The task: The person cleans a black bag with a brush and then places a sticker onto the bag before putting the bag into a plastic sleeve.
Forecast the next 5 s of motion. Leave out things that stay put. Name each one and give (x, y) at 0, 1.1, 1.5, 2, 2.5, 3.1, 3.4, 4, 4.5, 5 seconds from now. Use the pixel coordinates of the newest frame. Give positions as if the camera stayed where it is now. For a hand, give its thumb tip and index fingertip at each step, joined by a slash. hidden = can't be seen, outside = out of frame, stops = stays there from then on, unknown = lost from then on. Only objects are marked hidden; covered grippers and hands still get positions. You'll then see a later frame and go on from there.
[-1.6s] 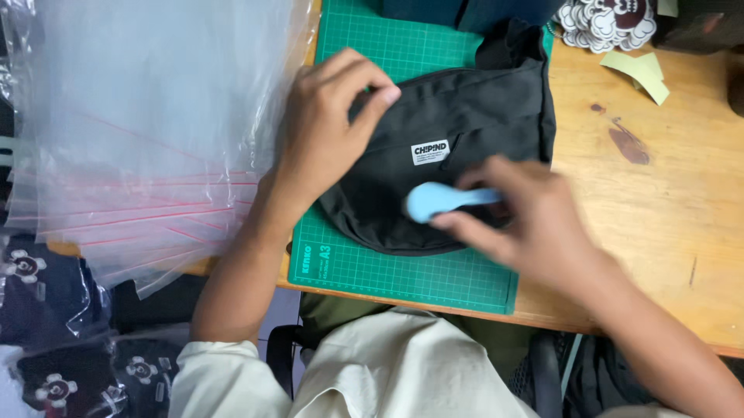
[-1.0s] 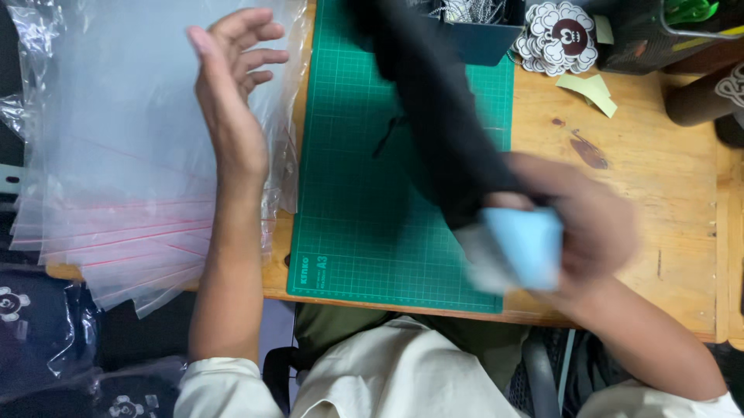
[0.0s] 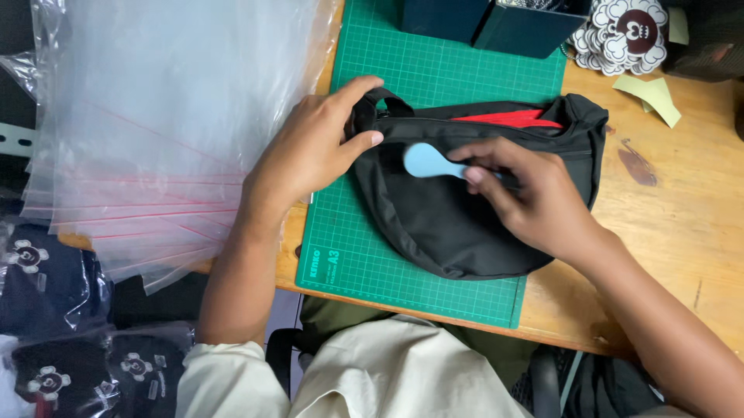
black crescent bag: (477, 188) (504, 177) (498, 183) (489, 183) (494, 183) (486, 177) (494, 174) (485, 178) stops
light blue brush: (448, 166) (656, 162) (590, 176) (592, 188) (619, 149) (586, 233) (545, 174) (650, 135) (661, 115) (479, 220)
left hand: (377, 138)/(381, 81) (433, 104)/(442, 71) (504, 134)/(519, 124) (542, 106)/(533, 105) (545, 107)/(540, 108) (384, 140)/(338, 175) (383, 119)/(352, 145) (381, 128)/(352, 145) (382, 133)/(351, 144) (373, 127)/(351, 151)
right hand: (470, 172)/(454, 158) (685, 170)/(672, 162) (610, 182)/(601, 180) (612, 197)/(596, 189) (644, 157)/(631, 147) (612, 226)/(591, 234) (568, 177)/(557, 172) (688, 138)/(670, 135) (706, 118)/(687, 110) (494, 207)/(482, 220)

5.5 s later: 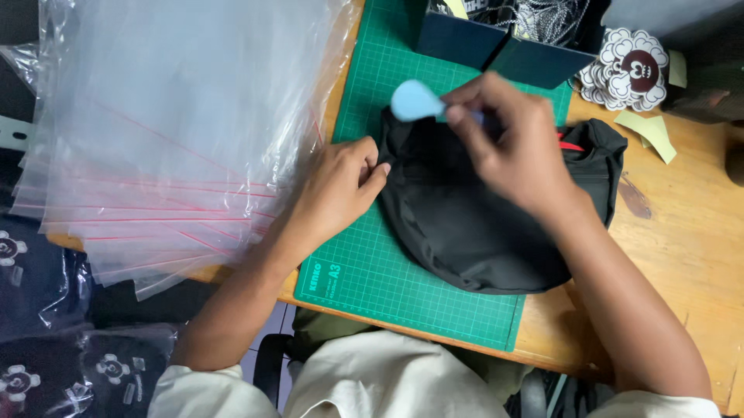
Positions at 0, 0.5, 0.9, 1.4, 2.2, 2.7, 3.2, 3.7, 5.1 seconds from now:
black crescent bag: (494, 207) (488, 202) (489, 198) (491, 196) (475, 194) (514, 163) (488, 162) (502, 170) (456, 234)
light blue brush: (436, 108) (506, 122) (641, 147) (659, 142) (592, 176) (680, 201) (659, 176) (464, 228) (553, 102)
left hand: (387, 165)/(364, 176) (378, 164)/(364, 177) (414, 162)/(420, 137) (447, 227)/(473, 180) (414, 145)/(370, 82) (404, 111)/(376, 81) (399, 100)/(375, 95) (393, 182)/(433, 132) (386, 169)/(394, 143)
right hand: (451, 108)/(448, 108) (529, 131)/(521, 132) (666, 156)/(663, 160) (693, 156)/(687, 154) (606, 181)/(611, 161) (702, 189)/(728, 186) (663, 174)/(670, 155) (482, 209)/(524, 134) (578, 116)/(576, 99)

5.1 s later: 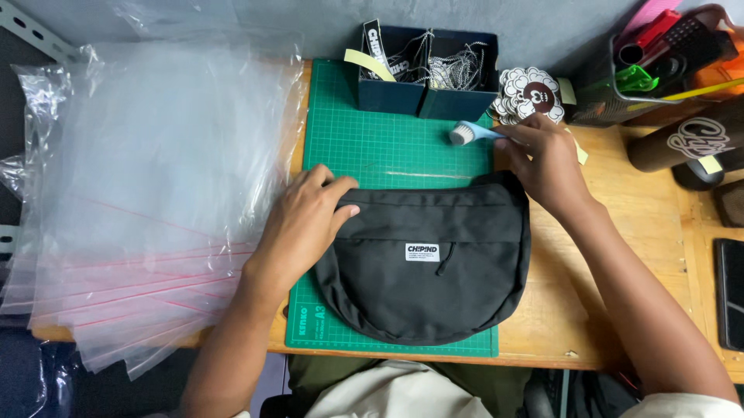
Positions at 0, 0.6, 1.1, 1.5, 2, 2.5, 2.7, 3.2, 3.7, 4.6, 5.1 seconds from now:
silver ball chain: hidden hidden (461, 54) (507, 152) (527, 184) (532, 212) (528, 209) (514, 170) (509, 169) (504, 180) (516, 167)
left hand: (350, 212)/(353, 189) (358, 211)/(364, 190) (358, 209)/(363, 187) (374, 209)/(377, 188) (401, 203)/(406, 182) (497, 217)/(511, 183) (505, 193)/(508, 189) (486, 186)/(494, 179) (499, 181)/(491, 185) (487, 171)/(482, 163) (501, 165)/(499, 159)
right hand: (501, 142)/(495, 129) (460, 50)/(470, 49) (468, 40)/(472, 40) (521, 121)/(519, 120) (521, 169)/(519, 164) (513, 188)/(509, 176) (513, 187)/(513, 176) (523, 172)/(528, 165) (521, 170)/(524, 166) (514, 179)/(515, 163) (521, 164)/(519, 161)

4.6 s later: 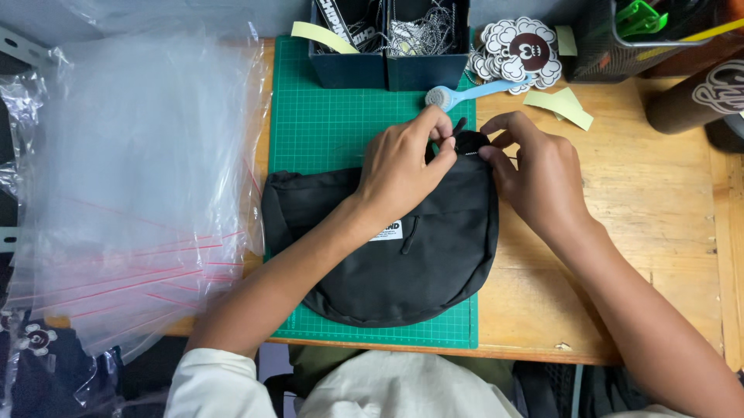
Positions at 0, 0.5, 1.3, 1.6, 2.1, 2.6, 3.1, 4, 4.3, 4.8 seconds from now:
silver ball chain: (479, 153) (485, 139) (480, 151) (480, 152) (480, 154) (479, 153) (466, 152) (464, 154) (464, 148) (460, 170)
left hand: (451, 146)/(445, 137) (460, 138)/(457, 131) (457, 136)/(453, 131) (456, 140)/(455, 133) (451, 157)/(462, 145) (442, 154)/(453, 135) (447, 169)/(453, 163) (445, 154)/(450, 155) (440, 144)/(430, 149) (459, 180)/(455, 190)
right hand: (492, 151)/(489, 133) (491, 134)/(486, 131) (481, 148)/(476, 118) (475, 149)/(472, 120) (476, 153)/(470, 122) (474, 155)/(469, 129) (474, 161)/(468, 146) (476, 158)/(470, 145) (489, 150)/(480, 132) (481, 179)/(466, 179)

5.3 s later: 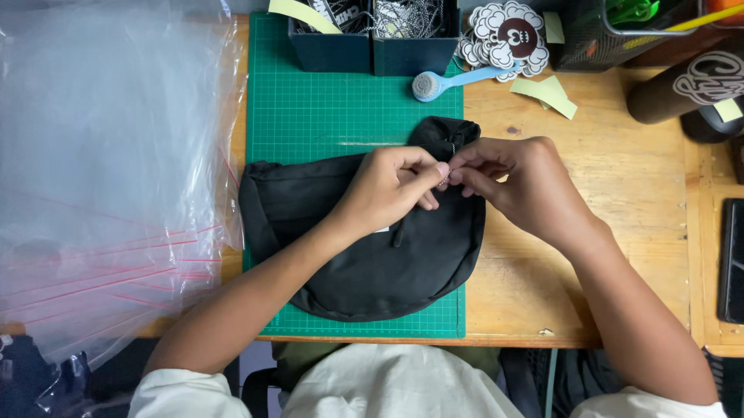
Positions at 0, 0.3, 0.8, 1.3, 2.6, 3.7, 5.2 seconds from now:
silver ball chain: (449, 170) (439, 190) (443, 183) (446, 181) (443, 177) (442, 167) (449, 154)
skull and crossbones sticker tag: (516, 37) (516, 37) (516, 37) (516, 37) (538, 49) (429, 247) (464, 195)
left hand: (447, 167)/(444, 184) (443, 162)/(453, 170) (451, 173)/(454, 181) (451, 180)/(447, 195) (448, 179)/(444, 188) (442, 167)/(442, 166) (446, 170)/(451, 164)
right hand: (455, 176)/(449, 177) (448, 200)/(439, 193) (458, 156)/(453, 151) (505, 76)/(502, 53) (542, 32)/(532, 24) (455, 189)/(457, 180) (481, 180)/(487, 169)

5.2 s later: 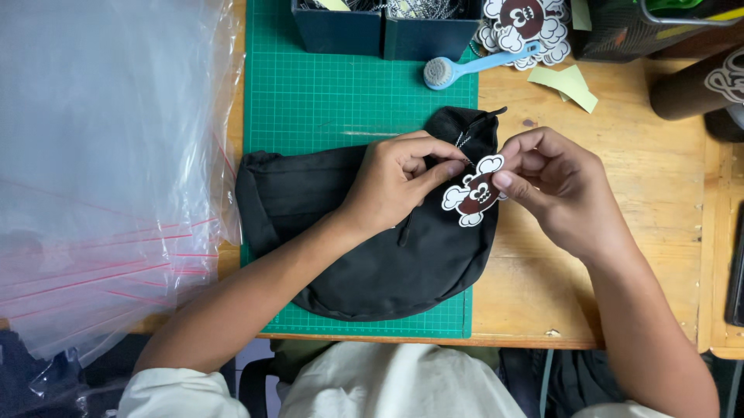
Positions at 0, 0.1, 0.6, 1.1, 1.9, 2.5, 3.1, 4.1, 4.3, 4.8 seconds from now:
skull and crossbones sticker tag: (477, 193) (480, 190) (485, 182) (480, 179) (474, 185) (444, 197) (450, 188) (453, 195) (453, 196) (460, 187)
left hand: (460, 167)/(465, 159) (460, 166)/(465, 159) (459, 165)/(464, 160) (460, 168)/(468, 161) (458, 167)/(463, 163) (433, 153)/(455, 131) (464, 161)/(472, 150) (462, 174)/(468, 165) (463, 170)/(469, 169) (474, 161)/(477, 150)
right hand: (496, 178)/(504, 167) (497, 172)/(504, 160) (502, 163)/(507, 150) (498, 162)/(502, 147) (468, 178)/(467, 157) (469, 172)/(466, 168) (478, 156)/(480, 155) (483, 166)/(475, 168) (483, 167)/(479, 169) (486, 155)/(484, 155)

